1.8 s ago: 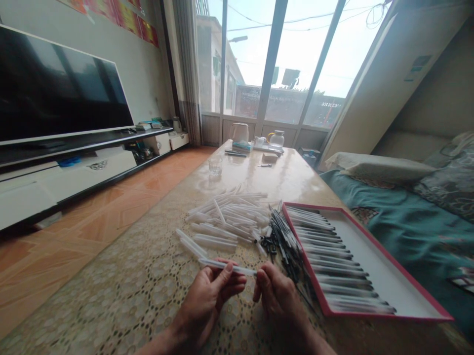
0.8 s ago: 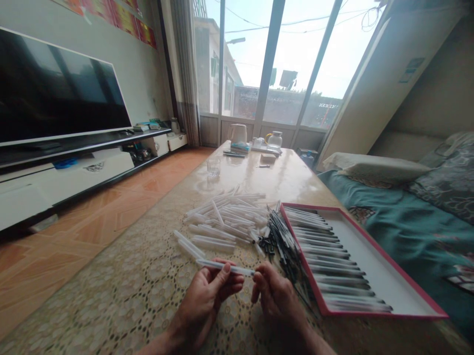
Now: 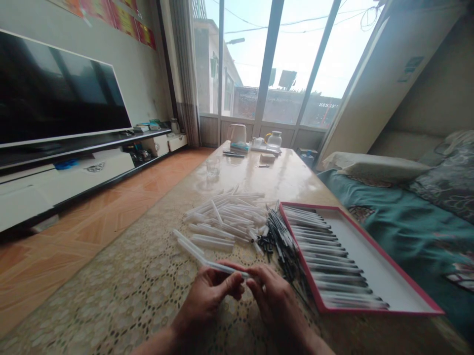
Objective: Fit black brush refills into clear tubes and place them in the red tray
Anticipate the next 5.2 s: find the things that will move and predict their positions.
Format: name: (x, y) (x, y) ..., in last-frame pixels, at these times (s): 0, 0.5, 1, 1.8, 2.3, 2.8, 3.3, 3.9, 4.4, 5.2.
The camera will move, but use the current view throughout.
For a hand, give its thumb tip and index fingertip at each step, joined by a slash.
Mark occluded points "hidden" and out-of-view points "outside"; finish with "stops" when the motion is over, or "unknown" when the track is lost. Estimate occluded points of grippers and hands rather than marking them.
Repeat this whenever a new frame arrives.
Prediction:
clear pen tube: (228, 270) (271, 243) (271, 244) (260, 255) (246, 264) (245, 271) (247, 277) (249, 285) (248, 273) (295, 230)
left hand: (242, 273)/(245, 272) (252, 291)/(260, 290) unknown
right hand: (251, 280)/(244, 279) (272, 260)/(266, 263) (272, 258)/(268, 261) (270, 268)/(263, 269) (260, 276)/(256, 277) (259, 280)/(259, 284) (257, 283)/(263, 299) (258, 286)/(261, 316) (258, 280)/(259, 283) (299, 237)/(293, 233)

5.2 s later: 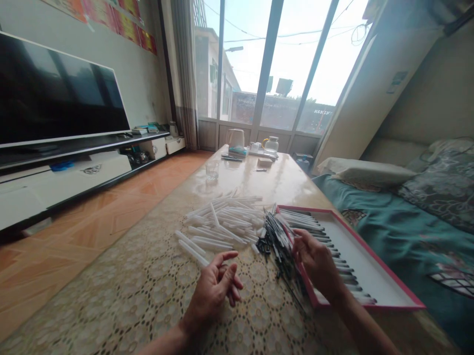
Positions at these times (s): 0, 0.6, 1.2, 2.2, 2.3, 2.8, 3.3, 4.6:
clear pen tube: (292, 232) (303, 222) hidden hidden hidden hidden hidden hidden
clear pen tube: hidden hidden hidden hidden (249, 231) (230, 251) (225, 253) (205, 250)
black brush refill: hidden hidden hidden hidden hidden hidden (273, 240) (253, 244)
left hand: (237, 263)/(237, 256) (238, 263)/(238, 260) (222, 252)/(221, 250) (218, 247)/(216, 246) (221, 248)/(221, 248) (231, 253)/(234, 248) (227, 250)/(229, 250) (208, 248)/(211, 250)
right hand: (295, 238)/(289, 234) (308, 227)/(303, 229) (268, 232)/(263, 232) (252, 226)/(249, 227) (255, 225)/(252, 227) (260, 249)/(257, 251) (272, 245)/(274, 247) (265, 249)/(258, 251)

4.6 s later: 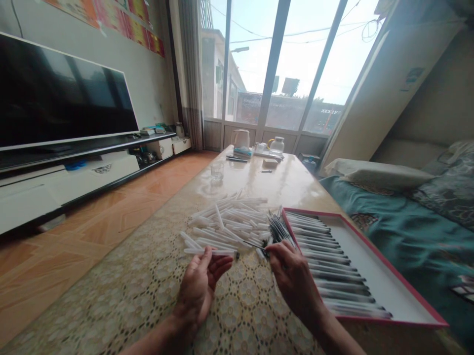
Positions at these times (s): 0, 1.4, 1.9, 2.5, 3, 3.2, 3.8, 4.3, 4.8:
clear pen tube: (210, 252) (228, 254) (244, 242) (239, 248) (237, 248) (233, 247) (233, 252) (235, 255) (236, 259)
black brush refill: (258, 248) (272, 259) (272, 261) (271, 260) (272, 251) (269, 262) (263, 260) (256, 260) (251, 262)
left hand: (213, 250)/(216, 253) (228, 252)/(231, 253) (246, 237)/(247, 243) (239, 244)/(242, 247) (239, 244)/(241, 245) (237, 245)/(239, 247) (237, 248)/(240, 253) (242, 252)/(243, 255) (241, 252)/(242, 257)
right hand: (272, 254)/(264, 256) (280, 256)/(276, 258) (277, 254)/(275, 257) (270, 251)/(272, 251) (272, 230)/(274, 234) (265, 248)/(267, 250) (263, 262)/(262, 261) (263, 261)/(262, 266) (261, 265)/(261, 273)

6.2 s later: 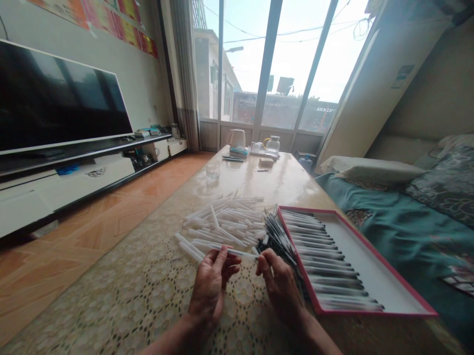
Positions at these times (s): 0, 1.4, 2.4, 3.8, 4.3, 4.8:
clear pen tube: (233, 252) (236, 255) (257, 245) (260, 239) (262, 243) (252, 254)
left hand: (233, 248)/(232, 250) (233, 250)/(233, 250) (227, 242)/(229, 240) (248, 267)/(259, 258) (244, 260)/(249, 261) (232, 241)/(232, 246)
right hand: (261, 259)/(261, 274) (264, 256)/(263, 276) (268, 257)/(262, 252) (273, 253)/(269, 248) (273, 255)/(269, 249) (266, 265)/(262, 262)

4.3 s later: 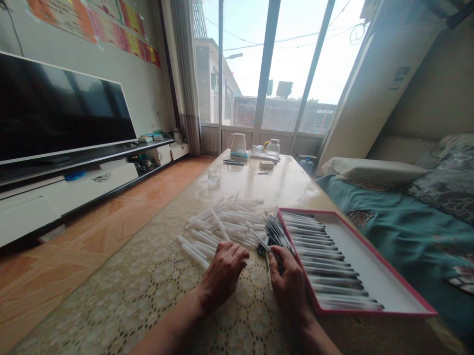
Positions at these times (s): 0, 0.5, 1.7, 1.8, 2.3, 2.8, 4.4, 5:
clear pen tube: (262, 244) (252, 254) (251, 256) (254, 259) (290, 231) (308, 223) hidden hidden
pile of clear tubes: (224, 225) (224, 225) (224, 225) (224, 225) (224, 225) (224, 225) (222, 234) (211, 257)
left hand: (244, 260)/(250, 261) (232, 242)/(233, 247) (241, 249)/(240, 253) (243, 252)/(242, 255) (235, 246)/(235, 239) (236, 250)/(239, 245) (226, 213)/(227, 207) (215, 226)/(224, 217)
right hand: (272, 255)/(268, 249) (266, 265)/(262, 262) (257, 259)/(260, 272) (258, 258)/(261, 276) (295, 238)/(291, 237) (308, 223)/(304, 222) (235, 208)/(241, 208) (228, 220)/(236, 222)

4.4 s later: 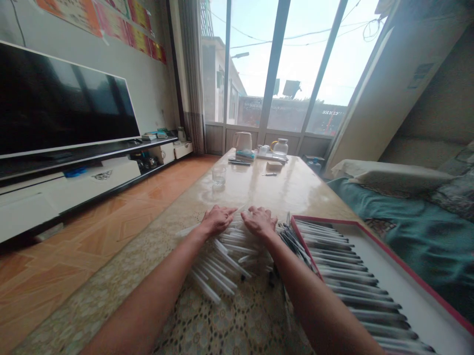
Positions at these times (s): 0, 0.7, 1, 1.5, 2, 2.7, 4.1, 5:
pile of clear tubes: (228, 244) (216, 273) (208, 285) (214, 280) (220, 271) (220, 275) (210, 273) (219, 268)
pile of black brush refills: (293, 249) (293, 249) (293, 249) (293, 249) (300, 277) (310, 316) (309, 307) (307, 309)
left hand: (233, 219)/(234, 212) (221, 235)/(232, 225) (217, 244)/(228, 231) (226, 247)/(230, 232) (223, 221)/(216, 210) (221, 237)/(220, 228) unknown
right hand: (243, 213)/(250, 213) (236, 229)/(245, 231) (234, 237)/(243, 238) (267, 219)/(269, 213) unknown

